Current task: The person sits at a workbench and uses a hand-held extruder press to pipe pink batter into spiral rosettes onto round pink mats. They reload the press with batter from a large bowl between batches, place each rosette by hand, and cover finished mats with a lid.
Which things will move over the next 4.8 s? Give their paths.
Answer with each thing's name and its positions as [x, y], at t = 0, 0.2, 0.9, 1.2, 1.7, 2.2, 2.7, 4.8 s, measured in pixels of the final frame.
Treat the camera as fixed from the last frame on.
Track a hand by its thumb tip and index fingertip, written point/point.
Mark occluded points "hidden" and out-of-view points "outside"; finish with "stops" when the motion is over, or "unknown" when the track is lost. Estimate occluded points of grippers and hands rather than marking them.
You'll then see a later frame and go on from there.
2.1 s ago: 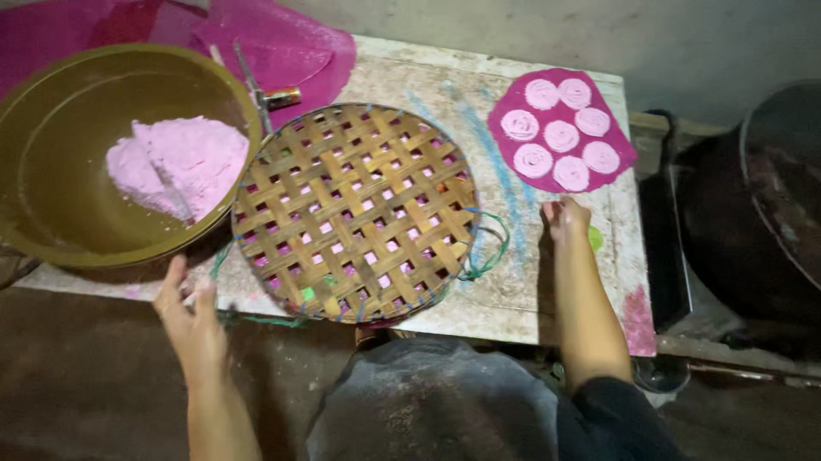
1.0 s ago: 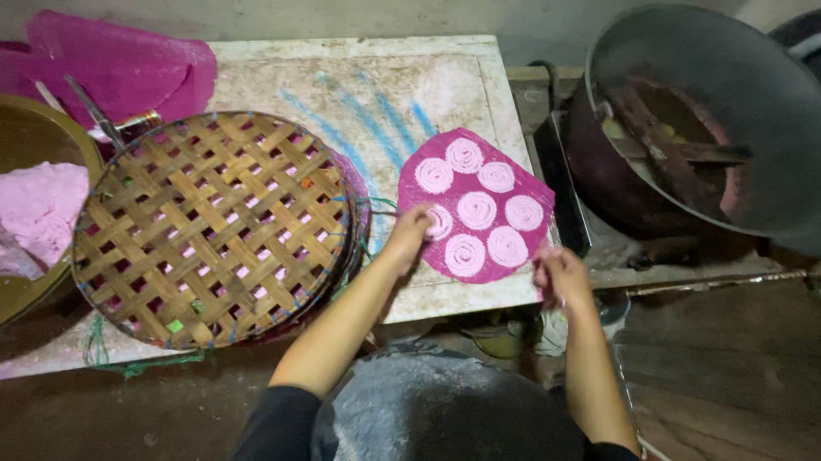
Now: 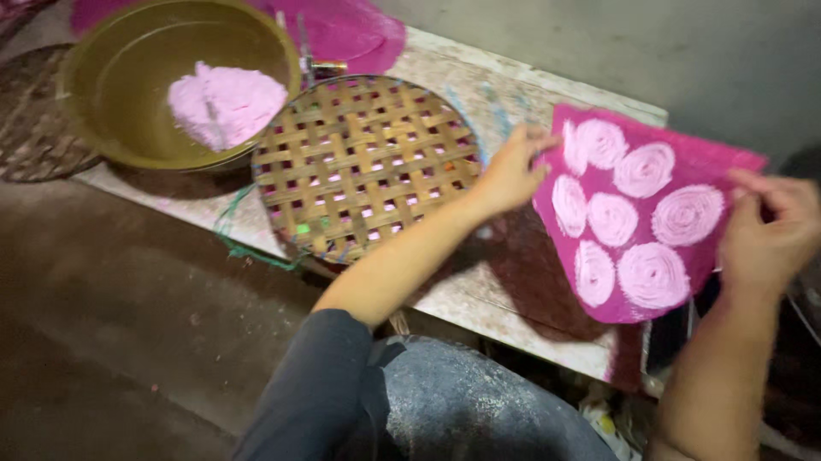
pink mesh mat with eight rosettes: [629, 211] [526, 141] [348, 162] [348, 162] [348, 162] [348, 162] [348, 162] [760, 240]
stack of bamboo trays with green strings: [366, 166] [366, 166] [366, 166] [373, 174] [354, 168] [344, 168] [328, 169] [739, 252]
left hand: [550, 169]/[561, 138] [423, 105]/[439, 66] [212, 191]/[190, 169] [210, 221]/[193, 213] [109, 162]/[111, 157] [78, 162]/[60, 133] [76, 135]/[63, 99] unknown
right hand: [737, 203]/[730, 178] [656, 126]/[661, 105] [494, 198]/[497, 170] [468, 220]/[473, 202] [528, 173]/[528, 190] [538, 173]/[538, 162] [562, 141]/[573, 118] outside

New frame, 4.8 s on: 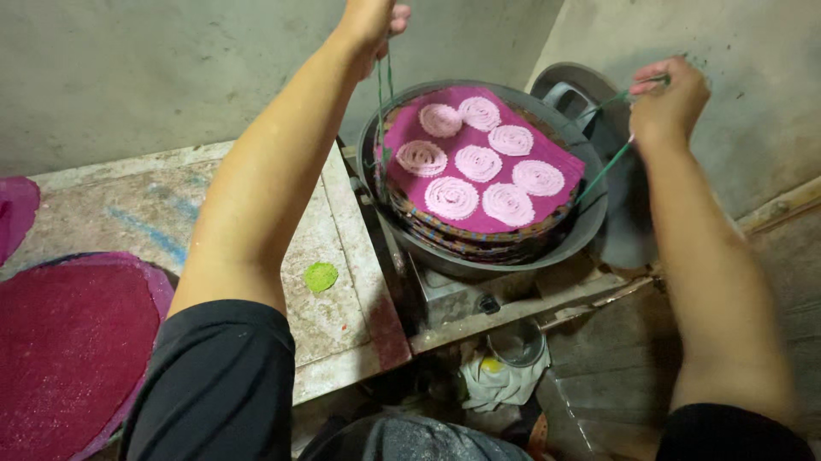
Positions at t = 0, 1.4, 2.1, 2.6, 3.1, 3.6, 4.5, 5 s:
pink mesh mat with eight rosettes: [480, 160] [471, 142] [471, 142] [471, 142] hidden hidden hidden hidden
stack of bamboo trays with green strings: [477, 177] [465, 161] [465, 161] [465, 161] hidden hidden hidden hidden
large metal pot lid: [613, 160] [613, 160] [590, 150] [589, 95] [518, 109] [489, 133] [496, 128] [507, 120]
right hand: [659, 94]/[643, 78] [722, 141]/[713, 144] [618, 81]/[601, 103] [676, 45]/[675, 60] [504, 27]/[526, 24] [473, 55]/[491, 48] [503, 40]/[522, 37] [469, 106]/[474, 82]

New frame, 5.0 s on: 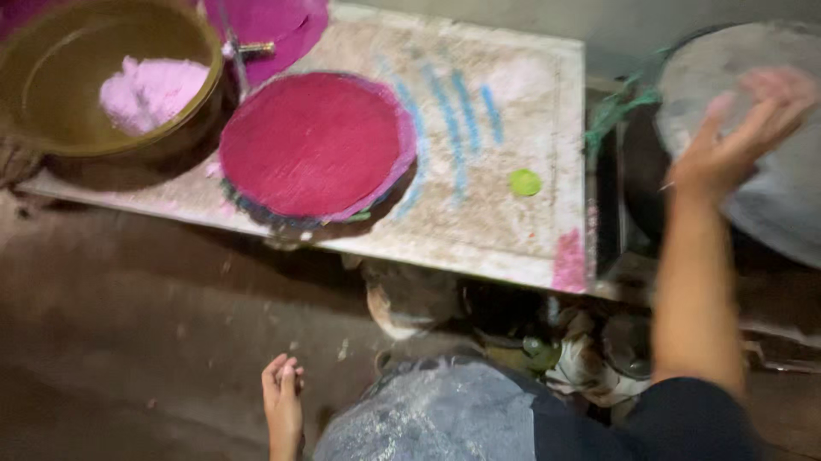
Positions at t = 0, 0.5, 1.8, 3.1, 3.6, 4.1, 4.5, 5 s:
hand-held extruder press: [240, 51] [240, 51] [247, 44] [211, 106] [158, 72] [132, 55] [144, 54] [154, 60]
left hand: [289, 363]/[287, 352] [283, 338]/[278, 324] [168, 223]/[161, 209] [242, 111]/[251, 126] [220, 95]/[233, 111] [202, 82]/[217, 98] [219, 82]/[233, 96] [228, 87]/[241, 102]
right hand: [718, 109]/[743, 85] [437, 172]/[456, 155] [268, 85]/[276, 87] [356, 202]/[375, 245] [324, 180]/[346, 218] [318, 175]/[344, 208] [331, 166]/[358, 204] [344, 169]/[371, 210]

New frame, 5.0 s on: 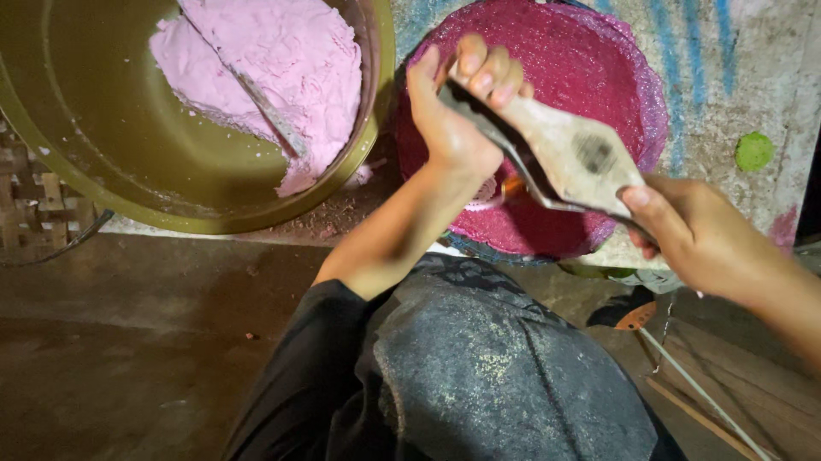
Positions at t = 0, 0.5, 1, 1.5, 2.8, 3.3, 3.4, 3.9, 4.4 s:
hand-held extruder press: [558, 154] [535, 173] [582, 121] [560, 111] [656, 125] [682, 137] [684, 137] [643, 99] [426, 300]
left hand: [431, 46]/[461, 77] [410, 69]/[440, 100] outside/[519, 13] outside/[490, 32] [456, 202]/[459, 178] [434, 225]/[450, 204] [436, 229]/[452, 208] [462, 201]/[480, 161] [412, 301]/[430, 258]
right hand: [624, 187]/[623, 221] [603, 205]/[615, 251] [643, 167]/[626, 182] [612, 149]/[595, 153] [686, 201]/[622, 176] [709, 214]/[646, 188] [709, 212]/[646, 188] [632, 207]/[610, 188] [526, 318]/[526, 256]

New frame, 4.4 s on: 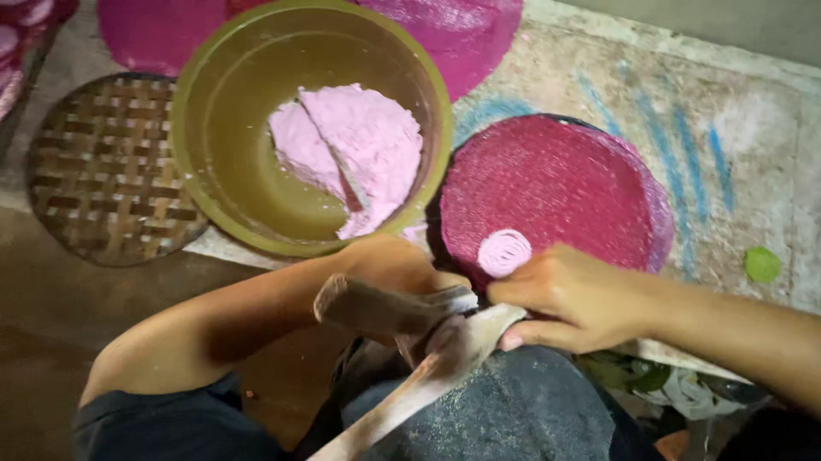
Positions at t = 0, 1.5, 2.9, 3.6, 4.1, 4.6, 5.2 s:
hand-held extruder press: [430, 339] [299, 157] [311, 149] [245, 162] [237, 159] [238, 155] [309, 156]
metal knife: [339, 164] [339, 164] [339, 164] [384, 187] [390, 236] [376, 218] [344, 175]
left hand: [417, 343]/[439, 307] [324, 191]/[316, 166] [330, 164]/[297, 126] [281, 163]/[239, 134] [273, 165]/[234, 136] [272, 158]/[236, 131] [332, 183]/[319, 136]
right hand: [516, 360]/[521, 310] [511, 250]/[520, 225] [399, 167]/[353, 151] [437, 173]/[441, 183] [434, 250]/[435, 251] [411, 233]/[410, 228] [371, 183]/[368, 180]

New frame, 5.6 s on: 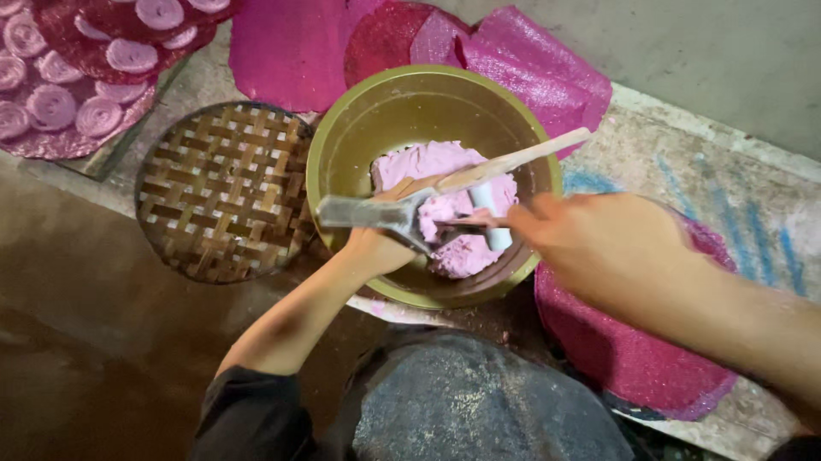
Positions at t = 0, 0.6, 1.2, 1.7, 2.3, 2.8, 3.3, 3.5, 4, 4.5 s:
hand-held extruder press: [430, 207] [430, 186] [384, 143] [394, 147] [426, 183] [430, 187] [381, 151] [392, 137] [501, 161] [576, 281]
metal knife: [475, 222] [462, 207] [436, 214] [464, 200] [456, 208] [467, 191] [461, 167] [440, 184] [415, 160] [415, 160]
left hand: [437, 225]/[439, 188] [437, 215]/[437, 164] [403, 160]/[391, 130] [403, 154]/[373, 97] [437, 202]/[436, 157] [441, 209]/[443, 172] [408, 160]/[390, 129] [402, 152]/[367, 105] [467, 218]/[480, 192] [566, 306]/[583, 260]
right hand: [558, 248]/[524, 222] [507, 241]/[483, 207] [470, 244]/[460, 212] [500, 225]/[484, 213] [488, 211]/[481, 211] [539, 218]/[519, 197] [501, 208]/[491, 170] [464, 221]/[460, 187] [578, 162]/[579, 96] [648, 328]/[719, 299]

